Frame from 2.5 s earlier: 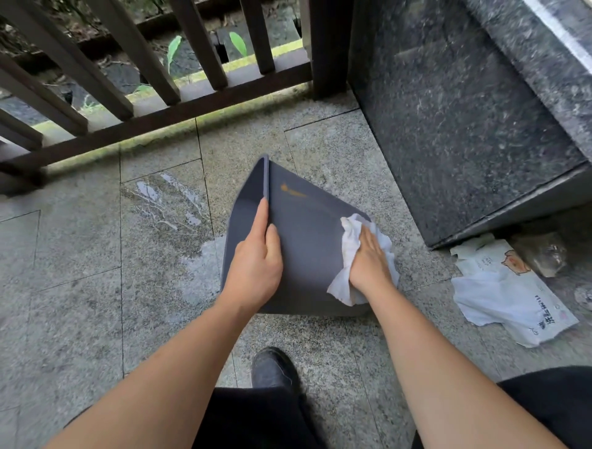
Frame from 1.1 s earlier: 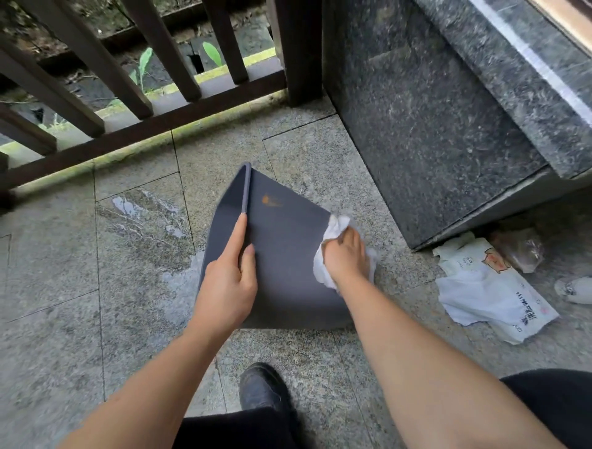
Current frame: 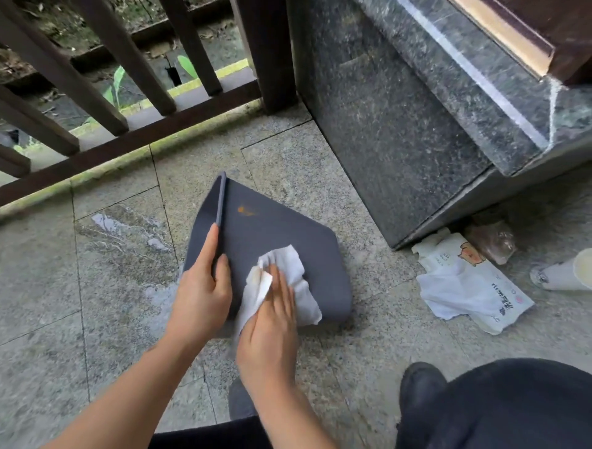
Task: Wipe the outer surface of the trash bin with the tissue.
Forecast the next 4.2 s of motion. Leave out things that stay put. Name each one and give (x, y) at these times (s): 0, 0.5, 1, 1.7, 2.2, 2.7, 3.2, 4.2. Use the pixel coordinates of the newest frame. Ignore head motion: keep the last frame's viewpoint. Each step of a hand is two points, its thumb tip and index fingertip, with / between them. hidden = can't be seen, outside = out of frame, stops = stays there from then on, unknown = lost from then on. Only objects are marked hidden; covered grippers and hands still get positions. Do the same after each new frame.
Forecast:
gray plastic trash bin: (264, 255) (269, 267) (260, 269) (257, 263) (260, 261) (257, 271) (258, 278) (252, 270)
crumpled white tissue: (279, 285) (356, 315) (334, 270) (338, 278) (318, 279) (281, 254) (313, 266) (276, 272)
left hand: (224, 257)/(216, 222) (218, 251)/(208, 220) (202, 231)/(197, 215) (215, 232)/(216, 205) (229, 228)/(220, 195) (247, 231)/(242, 204) (224, 239)/(222, 213) (235, 234)/(236, 206)
right hand: (256, 300)/(268, 261) (374, 322)/(369, 308) (316, 276)/(323, 255) (323, 277)/(321, 262) (306, 289)/(309, 265) (255, 268)/(253, 237) (300, 259)/(314, 244) (245, 284)/(256, 249)

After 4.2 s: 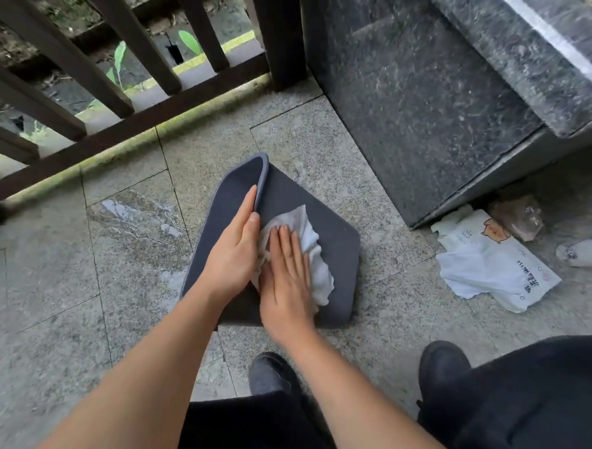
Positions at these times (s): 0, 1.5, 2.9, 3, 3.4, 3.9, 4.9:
gray plastic trash bin: (273, 250) (274, 259) (286, 285) (284, 286) (285, 253) (278, 245) (285, 256)
crumpled white tissue: (298, 252) (330, 238) (317, 240) (315, 240) (322, 219) (311, 225) (292, 249)
left hand: (255, 213)/(255, 184) (242, 219)/(239, 193) (262, 191)/(225, 170) (251, 187)/(235, 179) (267, 173)/(271, 167) (224, 172)/(208, 161) (242, 228)/(226, 187)
right hand: (266, 264)/(276, 228) (310, 229)/(324, 209) (300, 237)/(298, 209) (298, 239)/(295, 211) (309, 217)/(312, 188) (300, 235)/(295, 203) (299, 264)/(293, 228)

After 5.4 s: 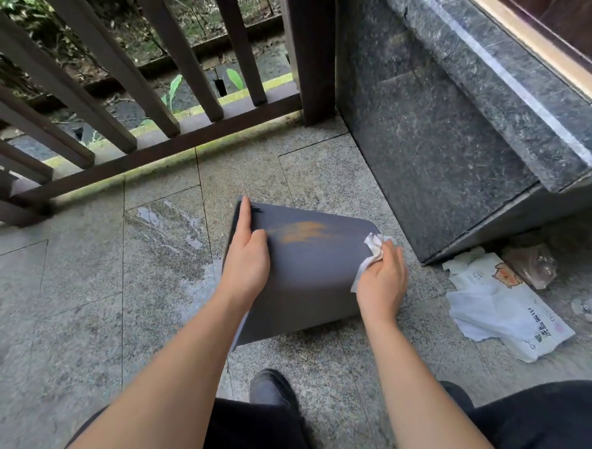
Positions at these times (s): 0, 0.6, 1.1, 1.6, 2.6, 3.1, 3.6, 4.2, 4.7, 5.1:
crumpled white tissue: (371, 255) (299, 248) (304, 241) (339, 243) (284, 239) (314, 229) (366, 265) (311, 227) (333, 245) (354, 221)
left hand: (260, 231)/(246, 194) (272, 220)/(261, 192) (277, 216)/(270, 193) (274, 221)/(266, 195) (299, 231)/(267, 190) (286, 229)/(265, 200) (302, 230)/(282, 194) (306, 244)/(293, 205) (288, 234)/(277, 202) (284, 237)/(272, 202)
right hand: (383, 262)/(382, 240) (292, 269)/(285, 237) (298, 261)/(296, 229) (332, 252)/(335, 225) (291, 267)/(273, 238) (319, 242)/(308, 212) (369, 281)/(369, 250) (308, 250)/(306, 216) (325, 261)/(328, 229) (360, 230)/(359, 222)

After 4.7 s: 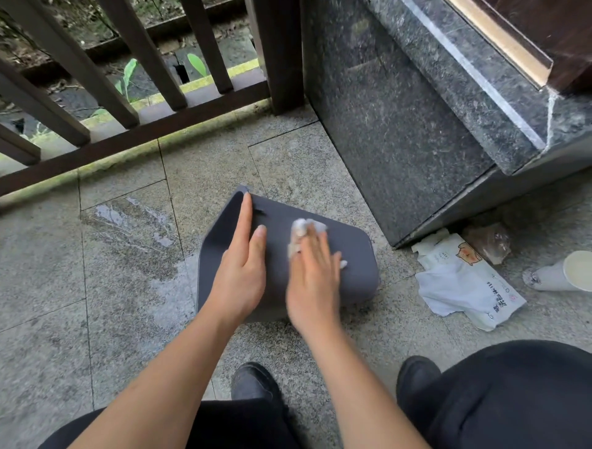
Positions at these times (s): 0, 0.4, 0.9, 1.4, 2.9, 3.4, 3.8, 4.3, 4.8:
gray plastic trash bin: (282, 257) (282, 259) (286, 266) (290, 271) (296, 256) (289, 253) (281, 252) (297, 243) (272, 182)
crumpled white tissue: (307, 235) (327, 209) (283, 273) (288, 291) (297, 277) (317, 249) (353, 257) (349, 229) (372, 203)
left hand: (260, 227)/(247, 194) (257, 229)/(242, 195) (262, 241)/(250, 205) (264, 215)/(235, 186) (270, 257)/(260, 216) (255, 226)/(241, 205) (256, 234)/(231, 212) (286, 213)/(274, 203) (301, 176)/(280, 141)
right hand: (299, 251)/(301, 220) (333, 219)/(332, 210) (274, 305)/(281, 262) (307, 308)/(294, 274) (309, 294)/(301, 260) (320, 257)/(319, 237) (356, 263)/(354, 254) (359, 199)/(339, 217) (382, 176)/(367, 195)

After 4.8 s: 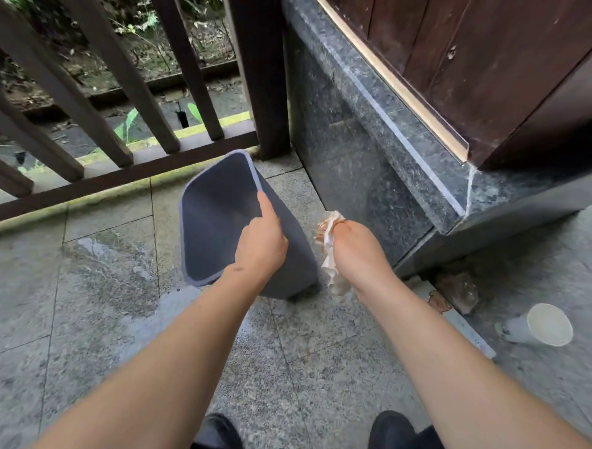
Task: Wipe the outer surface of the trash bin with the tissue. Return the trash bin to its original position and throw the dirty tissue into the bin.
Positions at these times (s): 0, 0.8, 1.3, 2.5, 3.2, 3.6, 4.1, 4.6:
gray plastic trash bin: (245, 227) (276, 211) (280, 211) (284, 210) (288, 208) stops
crumpled white tissue: (330, 252) (376, 211) (335, 206) (269, 177) (279, 203) (271, 201) (281, 214) (277, 212)
left hand: (273, 222)/(254, 190) (342, 229)/(322, 187) (287, 251)/(272, 210) (282, 259)/(237, 213) stops
right hand: (340, 228)/(326, 245) (386, 191)/(368, 201) (345, 187)/(325, 201) (289, 176)/(279, 166) (290, 206)/(282, 203) (282, 192)/(281, 210) (284, 214)/(275, 214) (273, 172)/(267, 206)

